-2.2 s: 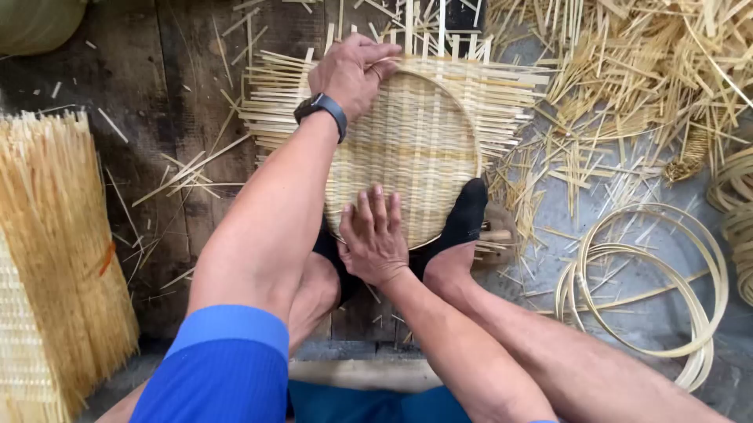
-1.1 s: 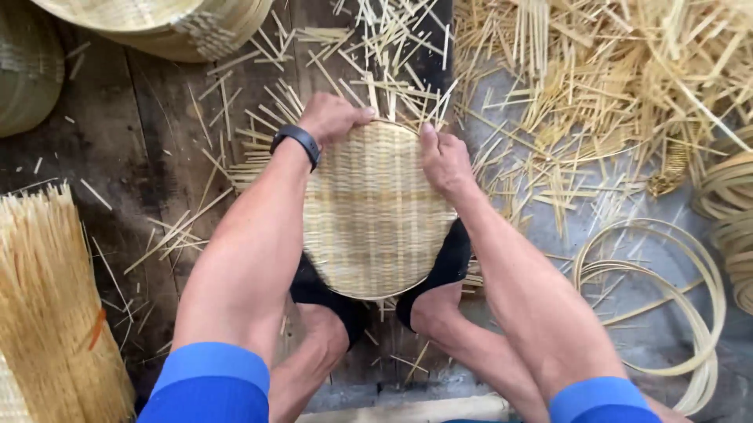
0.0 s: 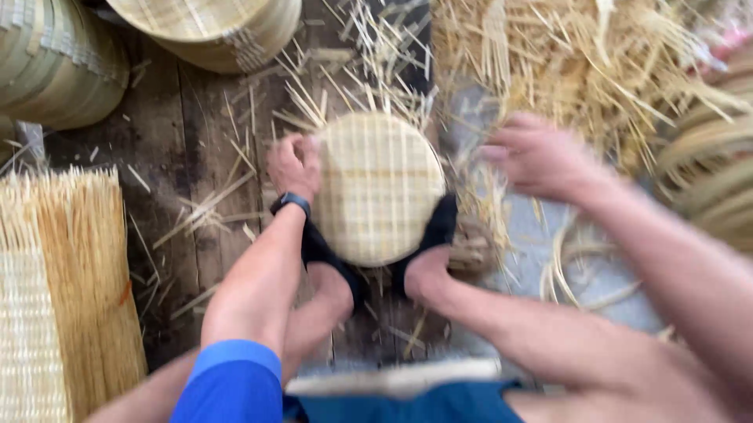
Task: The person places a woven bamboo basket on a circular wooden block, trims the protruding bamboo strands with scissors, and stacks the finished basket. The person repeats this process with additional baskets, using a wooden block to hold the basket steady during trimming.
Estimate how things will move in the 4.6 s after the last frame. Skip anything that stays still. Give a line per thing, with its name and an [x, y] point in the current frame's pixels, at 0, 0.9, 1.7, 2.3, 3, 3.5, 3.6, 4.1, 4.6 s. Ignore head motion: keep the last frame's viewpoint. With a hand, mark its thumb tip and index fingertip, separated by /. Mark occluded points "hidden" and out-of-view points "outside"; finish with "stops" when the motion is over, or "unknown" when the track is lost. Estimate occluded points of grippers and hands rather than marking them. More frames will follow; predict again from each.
round woven bamboo basket: [374, 188] [382, 159] [393, 178] [411, 192] [404, 172] [405, 172] [406, 174] [407, 181] [396, 196]
dark circular wooden block: hidden hidden [393, 178] [411, 190] [403, 173] [404, 174] [406, 174] [407, 181] [396, 196]
gray metal scissors: hidden hidden hidden hidden [663, 414] [663, 414] [663, 414] outside [515, 220]
left hand: [310, 138]/[300, 139] [263, 157]/[288, 157] [386, 190]/[339, 158] [394, 206]/[367, 162] [436, 199]/[406, 155] [435, 202]/[407, 156] [433, 204]/[408, 158] [428, 220]/[427, 164] [413, 233]/[429, 183]
right hand: [491, 154]/[487, 146] [466, 167]/[465, 167] [397, 172]/[400, 127] [455, 202]/[464, 174] [604, 404]/[606, 410] outside outside outside [522, 244]/[532, 223]

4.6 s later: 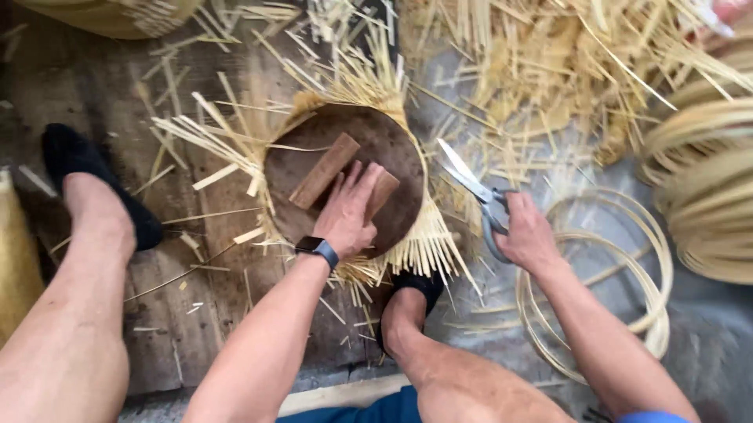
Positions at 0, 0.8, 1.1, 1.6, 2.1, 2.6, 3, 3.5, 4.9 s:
round woven bamboo basket: [344, 180] [352, 182] [357, 181] [347, 171] [356, 173] [352, 173] [358, 174] [362, 191] [359, 182]
dark circular wooden block: [344, 180] [349, 185] [353, 182] [344, 173] [352, 174] [349, 174] [354, 175] [358, 192] [355, 183]
gray metal scissors: [482, 197] [433, 146] [419, 132] [417, 129] [440, 144] [433, 147] [445, 154] [416, 137] [416, 146]
left hand: [368, 220]/[380, 162] [348, 225]/[381, 176] [346, 225]/[383, 184] [368, 135]/[287, 156] [390, 168]/[311, 134] [388, 201]/[335, 133] [386, 213]/[350, 136] [368, 235]/[378, 155] [376, 225]/[359, 212]
right hand: [494, 222]/[505, 197] [450, 164]/[457, 153] [437, 146]/[452, 127] [437, 149]/[446, 133] [457, 151]/[461, 148] [442, 171]/[458, 159] [448, 157]/[455, 138] [433, 165]/[455, 146] [429, 160]/[447, 125]

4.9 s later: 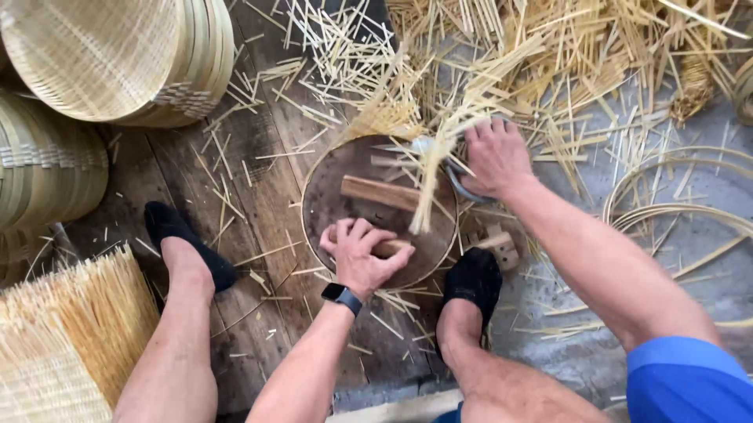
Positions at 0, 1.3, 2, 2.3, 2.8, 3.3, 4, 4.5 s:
dark circular wooden block: [379, 211] [381, 214] [378, 220] [377, 219] [377, 219] [387, 216] [391, 218] [392, 219]
gray metal scissors: [445, 159] [441, 144] [574, 156] [559, 169] [557, 135] [564, 137] stops
trimmed strip of bamboo ends: hidden [452, 112] [405, 101] [384, 96] [429, 65] stops
left hand: [410, 247]/[392, 236] [429, 233]/[372, 184] [319, 232]/[289, 198] [337, 130]/[309, 109] [528, 123]/[525, 94] [409, 140]/[395, 137] [320, 203]/[315, 203] [299, 203]/[316, 206]
right hand: [465, 168]/[478, 128] [461, 160]/[485, 118] [554, 173]/[560, 171] [542, 182]/[554, 164] [550, 175]/[566, 168] [450, 199]/[458, 197] [463, 220]/[470, 213] [478, 222]/[472, 219]

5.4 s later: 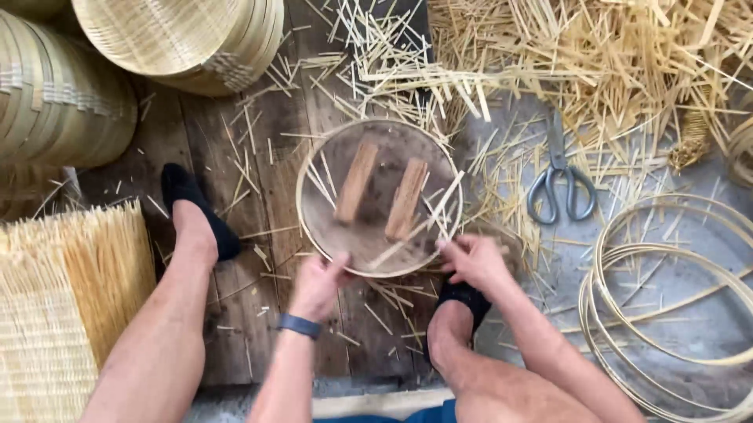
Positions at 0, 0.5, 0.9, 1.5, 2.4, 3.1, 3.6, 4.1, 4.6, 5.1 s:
round woven bamboo basket: [379, 199] [412, 161] [407, 145] [313, 167] [407, 135] [160, 6] outside outside stops
dark circular wooden block: [379, 199] [427, 184] [445, 202] [421, 209] [354, 186] stops
square woven bamboo mat: [41, 335] [41, 335] [41, 335] [41, 335] [41, 335] [41, 335] [41, 335] [41, 335] [41, 335] outside
left hand: [345, 252]/[346, 251] [394, 212]/[361, 161] [397, 190]/[391, 150] [209, 110]/[209, 156] [388, 236]/[402, 212] [208, 62]/[214, 42] [208, 60]/[215, 37] [212, 65]/[185, 32] [205, 215]/[199, 203] [21, 312]/[34, 306]
right hand: [440, 245]/[438, 247] [438, 177]/[419, 171] [468, 218]/[450, 201] [444, 262]/[427, 236] [455, 258]/[447, 243] [454, 263]/[447, 255] [453, 261]/[443, 254] [451, 251]/[443, 246] [403, 248]/[397, 262] [410, 256]/[405, 260]

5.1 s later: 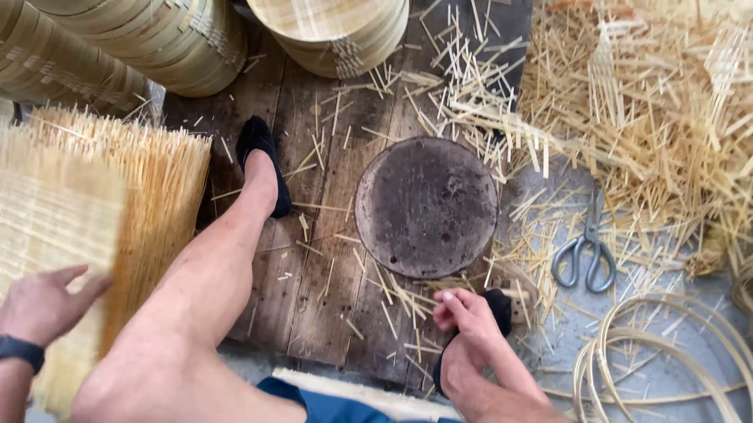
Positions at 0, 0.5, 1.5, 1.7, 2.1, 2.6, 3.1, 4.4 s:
square woven bamboo mat: [49, 241] [87, 199] [87, 199] [87, 199] [55, 263] [185, 220] [438, 217] [455, 217]
left hand: [68, 223]/[73, 222] [249, 28]/[242, 40] [234, 23]/[229, 31] [206, 173]/[160, 127] [123, 291]/[84, 267] [210, 317]/[224, 252] [437, 284]/[430, 250] [428, 301]/[452, 256]
right hand: [447, 295]/[437, 298] [471, 17]/[481, 30] [474, 56]/[489, 83] [558, 235]/[571, 252] [474, 272]/[468, 281] [534, 271]/[516, 269] [516, 265]/[515, 261] [500, 274]/[533, 251]

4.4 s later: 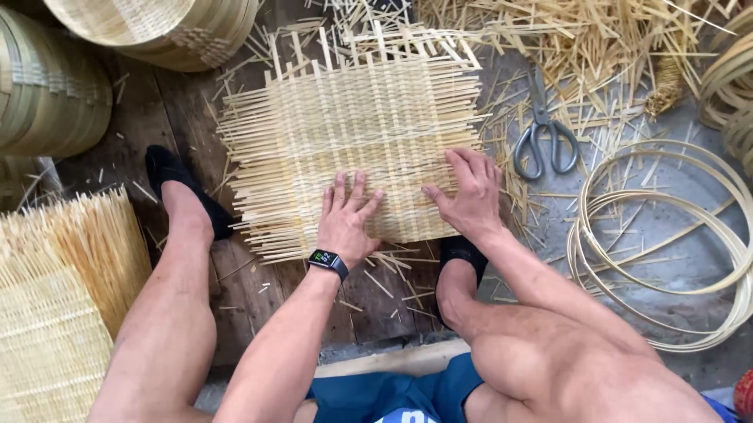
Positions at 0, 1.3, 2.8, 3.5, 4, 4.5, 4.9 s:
square woven bamboo mat: [356, 153] [361, 150] [319, 181] stops
thin bamboo hoop: [666, 217] [667, 217] [384, 88] [368, 193] [324, 139] [300, 103] [348, 166]
left hand: [380, 245]/[384, 192] [383, 244]/[383, 189] [225, 144]/[255, 133] [195, 208]/[215, 245] [168, 206]/[192, 208] [189, 188]/[213, 213] [218, 179]/[236, 164]
right hand: [430, 191]/[452, 154] [609, 253]/[614, 255] [514, 26]/outside [365, 40]/[395, 92] [420, 47]/[408, 86] [444, 74]/[414, 106] [446, 109]/[430, 117]

